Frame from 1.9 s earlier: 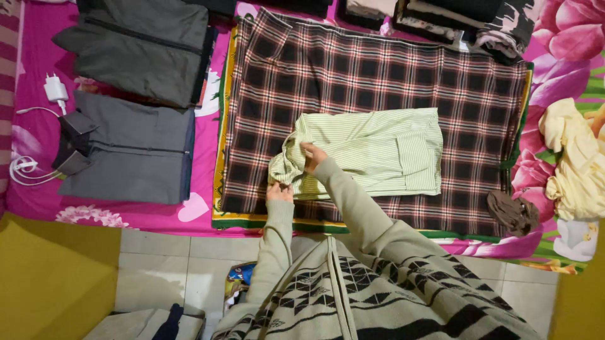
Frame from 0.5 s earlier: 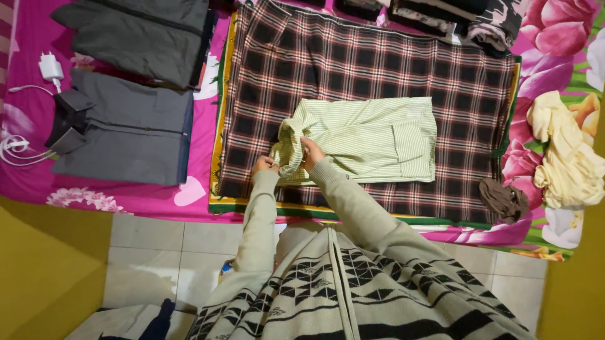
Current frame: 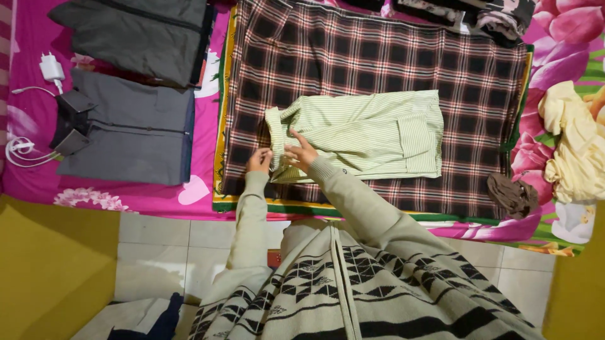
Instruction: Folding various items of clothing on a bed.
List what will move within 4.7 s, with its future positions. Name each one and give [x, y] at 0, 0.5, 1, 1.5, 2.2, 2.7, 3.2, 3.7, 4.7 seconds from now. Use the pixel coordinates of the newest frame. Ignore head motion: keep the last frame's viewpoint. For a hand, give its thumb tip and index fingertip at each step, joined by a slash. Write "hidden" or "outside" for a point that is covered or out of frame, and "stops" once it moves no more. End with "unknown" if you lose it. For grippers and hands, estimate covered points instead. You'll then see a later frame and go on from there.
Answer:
light green striped shirt: [357, 136] [349, 135] [344, 136] [351, 130] [344, 138] [353, 133] [351, 142] [357, 134] [341, 133]
left hand: [272, 149]/[271, 147] [257, 143]/[255, 139] [254, 100]/[255, 106] [257, 114]/[257, 98] [275, 135]/[287, 121] [287, 125]/[289, 113] [287, 107]/[283, 103] [293, 97]/[292, 87] [306, 123]/[300, 129]
right hand: [288, 146]/[292, 129] [272, 168]/[268, 148] [304, 172]/[298, 165] [334, 163]/[334, 154] [414, 134]/[426, 124] [444, 120]/[449, 119] [411, 105]/[417, 110] [431, 93]/[439, 89] [336, 146]/[319, 149]

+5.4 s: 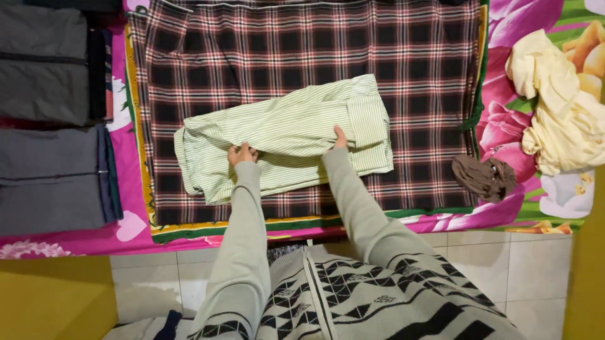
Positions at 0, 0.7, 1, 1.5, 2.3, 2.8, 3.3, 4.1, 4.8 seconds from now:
light green striped shirt: [286, 139] [287, 134] [290, 132] [287, 131] [292, 126] [287, 122] [267, 118] [260, 125] [264, 127]
left hand: [245, 138]/[235, 139] [250, 149]/[234, 150] [241, 123]/[239, 114] [250, 122]/[249, 102] [218, 170]/[185, 185] [229, 177]/[226, 177] [211, 171]/[212, 169] [158, 132]/[174, 131] [250, 74]/[259, 85]
right hand: [337, 124]/[333, 123] [363, 134]/[360, 131] [384, 134]/[385, 130] [380, 125]/[408, 112] [364, 103]/[387, 84] [209, 167]/[215, 128] [214, 185]/[205, 153] [210, 191]/[189, 171] [307, 148]/[298, 142]

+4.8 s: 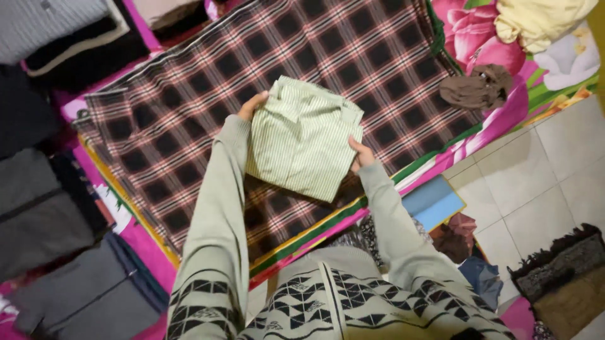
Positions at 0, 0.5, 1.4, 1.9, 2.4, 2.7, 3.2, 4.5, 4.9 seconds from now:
light green striped shirt: [302, 138] [307, 133] [306, 129] [307, 125] [303, 119] [307, 118] [305, 114] [312, 127] [314, 144]
left hand: [266, 97]/[277, 101] [274, 105]/[279, 71] [323, 109]/[325, 91] [319, 111]/[329, 91] [304, 83]/[289, 57] [257, 114]/[248, 112] [254, 123]/[249, 125] [299, 168]/[312, 155] [321, 192]/[324, 176]
right hand: [351, 136]/[338, 134] [343, 138]/[349, 117] [341, 122]/[335, 113] [349, 105]/[350, 94] [334, 68]/[341, 62] [359, 125]/[365, 122] [327, 146]/[329, 145] [319, 202]/[312, 194] [328, 163]/[317, 157]

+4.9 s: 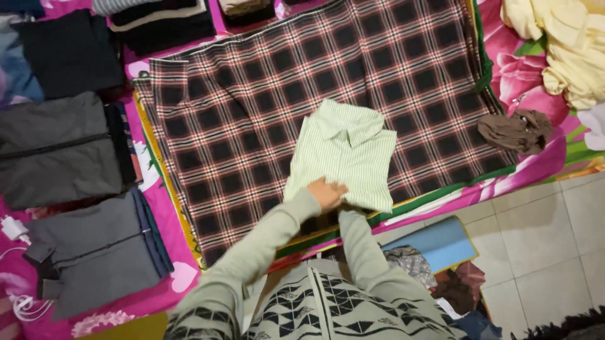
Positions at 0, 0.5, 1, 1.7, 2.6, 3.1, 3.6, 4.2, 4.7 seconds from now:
light green striped shirt: [342, 156] [332, 169] [300, 131] outside outside outside outside stops
left hand: [338, 202]/[344, 189] [277, 169]/[295, 164] [260, 148]/[259, 135] outside outside outside [170, 42]/[143, 11] [259, 175]/[246, 144] [368, 218]/[370, 188]
right hand: [349, 180]/[340, 172] [364, 160]/[350, 155] [335, 112]/[327, 112] outside outside outside [215, 28]/outside [319, 183]/[331, 158] [416, 242]/[434, 222]

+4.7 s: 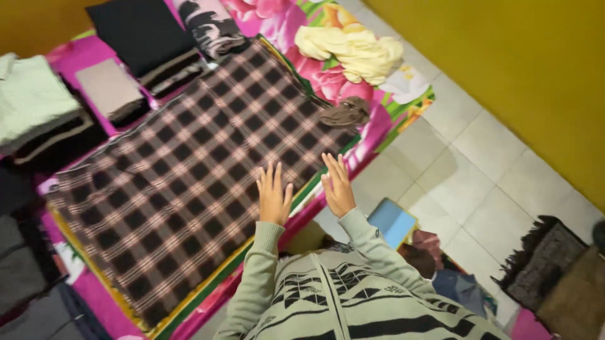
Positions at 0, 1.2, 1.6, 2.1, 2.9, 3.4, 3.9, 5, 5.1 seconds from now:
pale yellow blouse: [354, 52] [354, 52] [353, 85] [354, 79] [254, 190] [243, 190] [220, 174] [234, 207] [244, 214]
left hand: [291, 185]/[278, 164] [362, 127]/[352, 110] [362, 126]/[349, 113] [358, 127]/[342, 117] [247, 204]/[245, 194] [242, 202]/[236, 195] [163, 213]/[169, 199] [173, 268]/[178, 252] [199, 270]/[207, 258]
right hand: [323, 175]/[324, 155] [385, 101]/[397, 77] [391, 83]/[390, 61] [394, 71]/[398, 54] [316, 215]/[303, 186] [284, 202]/[277, 190] [241, 148]/[238, 142] [289, 202]/[276, 198] [305, 219]/[291, 219]

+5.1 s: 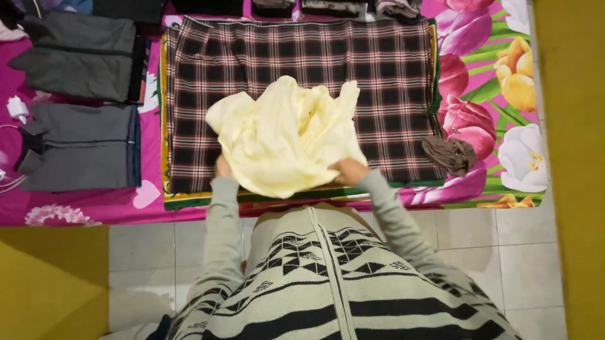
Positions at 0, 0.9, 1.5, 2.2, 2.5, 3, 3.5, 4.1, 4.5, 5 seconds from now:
pale yellow blouse: [286, 137] [308, 147] [288, 124] [291, 132] [284, 146] [288, 158] [292, 159] [286, 124] outside [309, 90]
left hand: [228, 142]/[239, 139] [284, 127]/[287, 123] [218, 149]/[218, 139] [222, 139]/[219, 131] [162, 172]/[175, 163] [265, 171]/[265, 159] [267, 152]/[251, 142] [222, 78]/[211, 61] outside [239, 142]/[223, 143]
right hand: [338, 177]/[327, 169] [353, 117]/[355, 114] [427, 67]/[418, 69] [329, 172]/[327, 168] [333, 181]/[331, 182] [311, 155]/[301, 133] [325, 175]/[327, 171] [360, 88]/[368, 82] outside [376, 150]/[372, 148]

